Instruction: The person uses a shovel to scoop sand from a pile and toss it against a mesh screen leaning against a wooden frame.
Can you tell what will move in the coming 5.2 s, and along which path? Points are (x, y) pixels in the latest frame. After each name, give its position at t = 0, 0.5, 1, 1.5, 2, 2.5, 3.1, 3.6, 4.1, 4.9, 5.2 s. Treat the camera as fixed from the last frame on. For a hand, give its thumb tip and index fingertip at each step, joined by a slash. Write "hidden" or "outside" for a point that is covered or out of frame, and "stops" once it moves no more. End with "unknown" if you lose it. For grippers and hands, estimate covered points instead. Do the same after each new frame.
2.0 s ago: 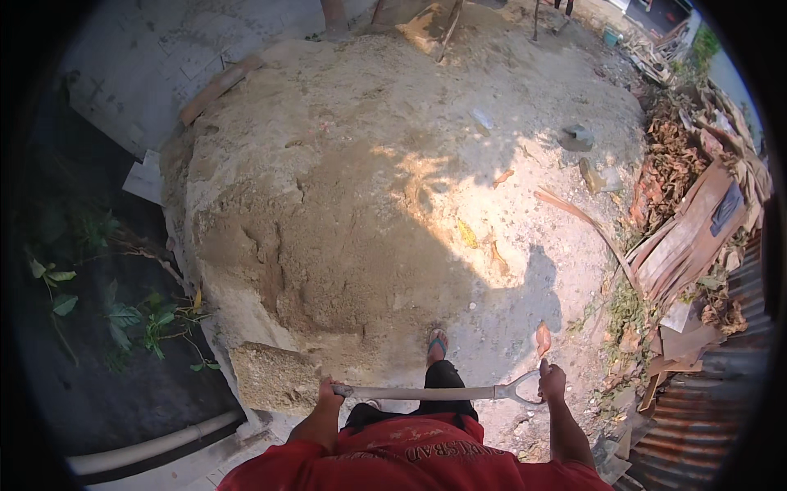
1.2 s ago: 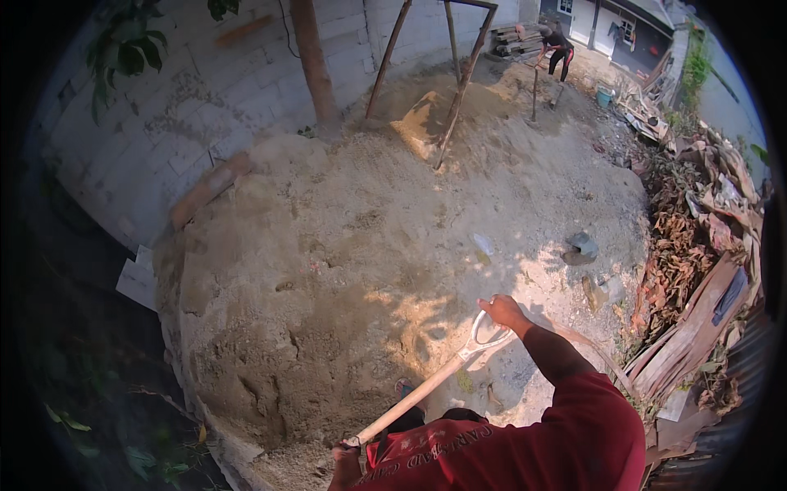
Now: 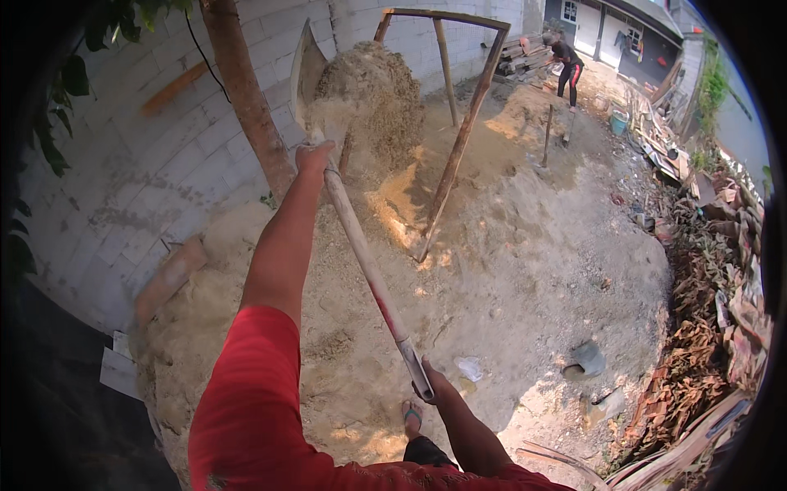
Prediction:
shovel with D-grip handle: (353, 233) (370, 424) outside outside outside outside outside outside outside (296, 292) (315, 467)
left hand: (327, 148)/(310, 153) (306, 383)/(305, 385) outside outside outside outside (353, 484)/(354, 486) outside outside (274, 212)/(267, 207) (265, 426)/(266, 428)
right hand: (425, 361)/(414, 378) (479, 447)/(488, 456) (448, 433)/(460, 440) outside outside outside outside outside (452, 469)/(459, 481) (401, 411)/(394, 431) outside

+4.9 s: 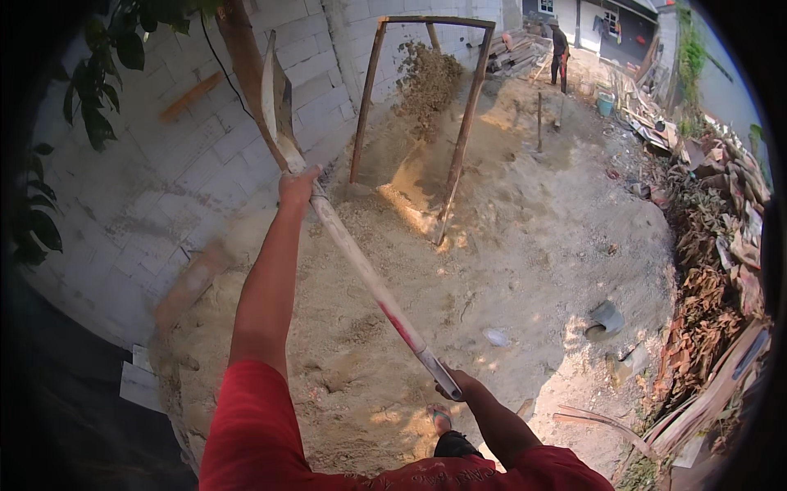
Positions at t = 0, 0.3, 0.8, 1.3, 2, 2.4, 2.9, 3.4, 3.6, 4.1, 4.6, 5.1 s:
shovel with D-grip handle: (347, 245) (366, 442) outside outside outside outside outside outside outside outside (414, 438) (358, 176)
left hand: (326, 172)/(316, 173) (310, 407)/(310, 409) outside outside outside outside outside outside outside outside (346, 419)/(348, 423) (332, 101)/(319, 106)
right hand: (449, 361)/(444, 384) (493, 454)/(504, 459) (466, 479)/(483, 475) outside outside outside outside outside (497, 474)/(505, 474) (494, 436)/(506, 435) (533, 380)/(537, 396) (444, 283)/(439, 307)

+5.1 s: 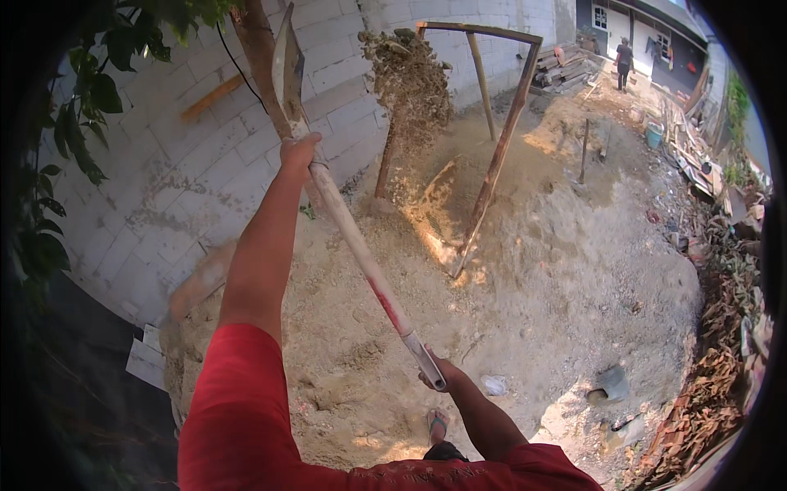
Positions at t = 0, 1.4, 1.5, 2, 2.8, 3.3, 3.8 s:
shovel with D-grip handle: (348, 231) outside outside outside outside outside outside
left hand: (322, 141)/(311, 144) outside outside outside outside outside outside
right hand: (432, 349)/(423, 371) outside outside outside outside outside outside

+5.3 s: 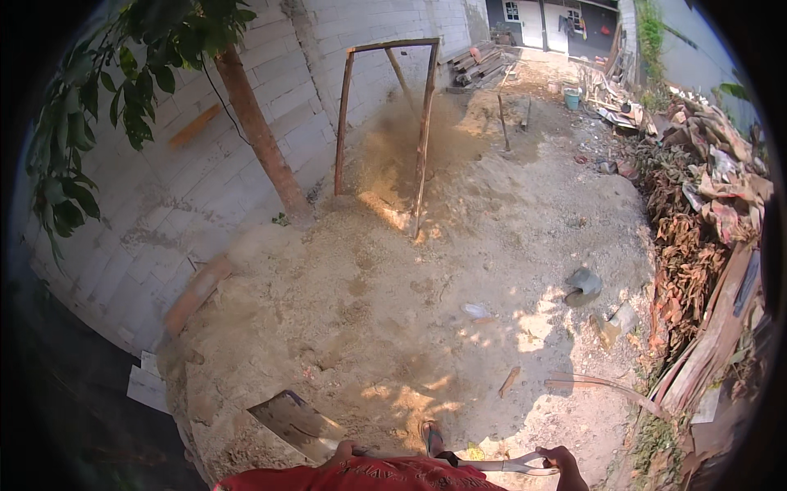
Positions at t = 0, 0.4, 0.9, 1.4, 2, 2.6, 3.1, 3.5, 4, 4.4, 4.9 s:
shovel with D-grip handle: (400, 457) (383, 451) outside outside (372, 441) (357, 463) (406, 480) (359, 355) (337, 269) (435, 436) outside
left hand: (357, 436)/(358, 437) (314, 434)/(321, 438) outside outside (345, 436)/(346, 439) (325, 462)/(326, 465) outside (317, 311)/(316, 315) (310, 218)/(306, 219) (324, 449)/(328, 452) outside
right hand: (538, 449)/(544, 460) (526, 413)/(527, 424) (511, 436)/(522, 445) (512, 426)/(517, 432) (471, 401)/(473, 413) (451, 413)/(453, 423) (476, 383)/(485, 389) (477, 380)/(475, 396) (459, 345)/(462, 362) (499, 390)/(513, 400) (415, 431)/(425, 431)

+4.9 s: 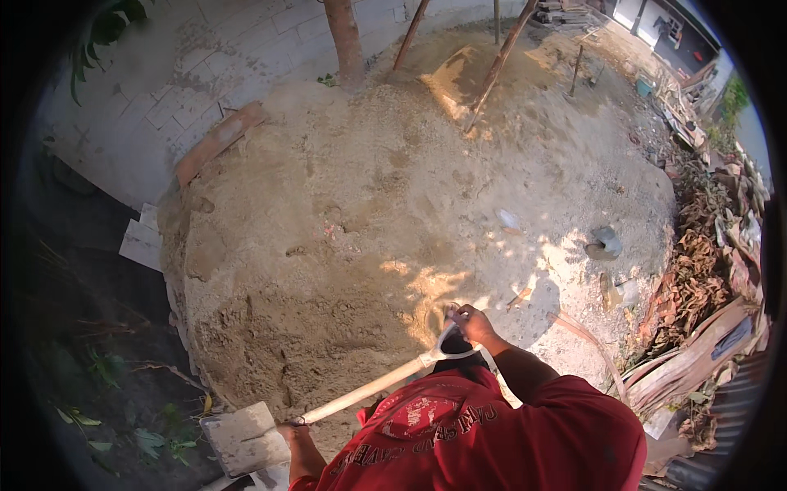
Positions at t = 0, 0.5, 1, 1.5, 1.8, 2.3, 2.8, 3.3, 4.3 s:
shovel with D-grip handle: (350, 399) (399, 388) (491, 332) (392, 356) (409, 366) (421, 348) (407, 121) (396, 126) (366, 398)
left hand: (278, 418)/(284, 416) (340, 399)/(345, 402) (451, 329)/(453, 331) (356, 354)/(357, 357) (365, 370)/(366, 374) (357, 385)/(362, 385) (383, 76)/(376, 80) (360, 84)/(356, 88) (303, 411)/(308, 413)
right hand: (450, 314)/(456, 317) (504, 315)/(510, 326) (593, 283)/(599, 285) (491, 318)/(492, 328) (509, 299)/(514, 310) (500, 252)/(510, 261) (479, 213)/(465, 231) (483, 208)/(483, 231) (475, 308)/(482, 318)

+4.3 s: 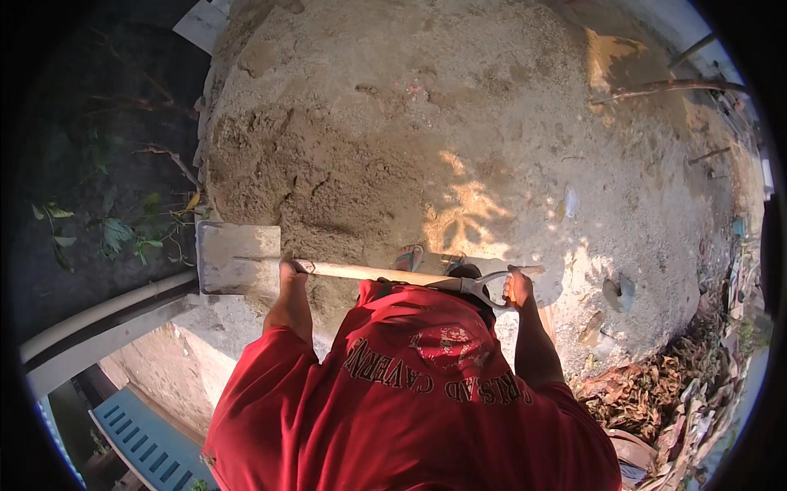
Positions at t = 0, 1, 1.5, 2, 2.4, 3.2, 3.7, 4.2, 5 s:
shovel with D-grip handle: (363, 273) (448, 289) (386, 273) (408, 294) (461, 211) (510, 121) (409, 204) (403, 257) (578, 141)
left hand: (293, 248)/(297, 252) (419, 263)/(418, 266) (355, 250)/(354, 253) (349, 280)/(348, 284) (412, 141)/(411, 146) (488, 54)/(487, 56) (325, 198)/(331, 201) (284, 279)/(293, 281) (488, 88)/(490, 93)
right hand: (513, 264)/(511, 278) (554, 325)/(547, 335) (492, 305)/(486, 314) (536, 283)/(535, 299) (552, 289)/(543, 303) (567, 251)/(552, 268) (566, 170)/(569, 187) (494, 213)/(504, 222) (675, 203)/(668, 209)

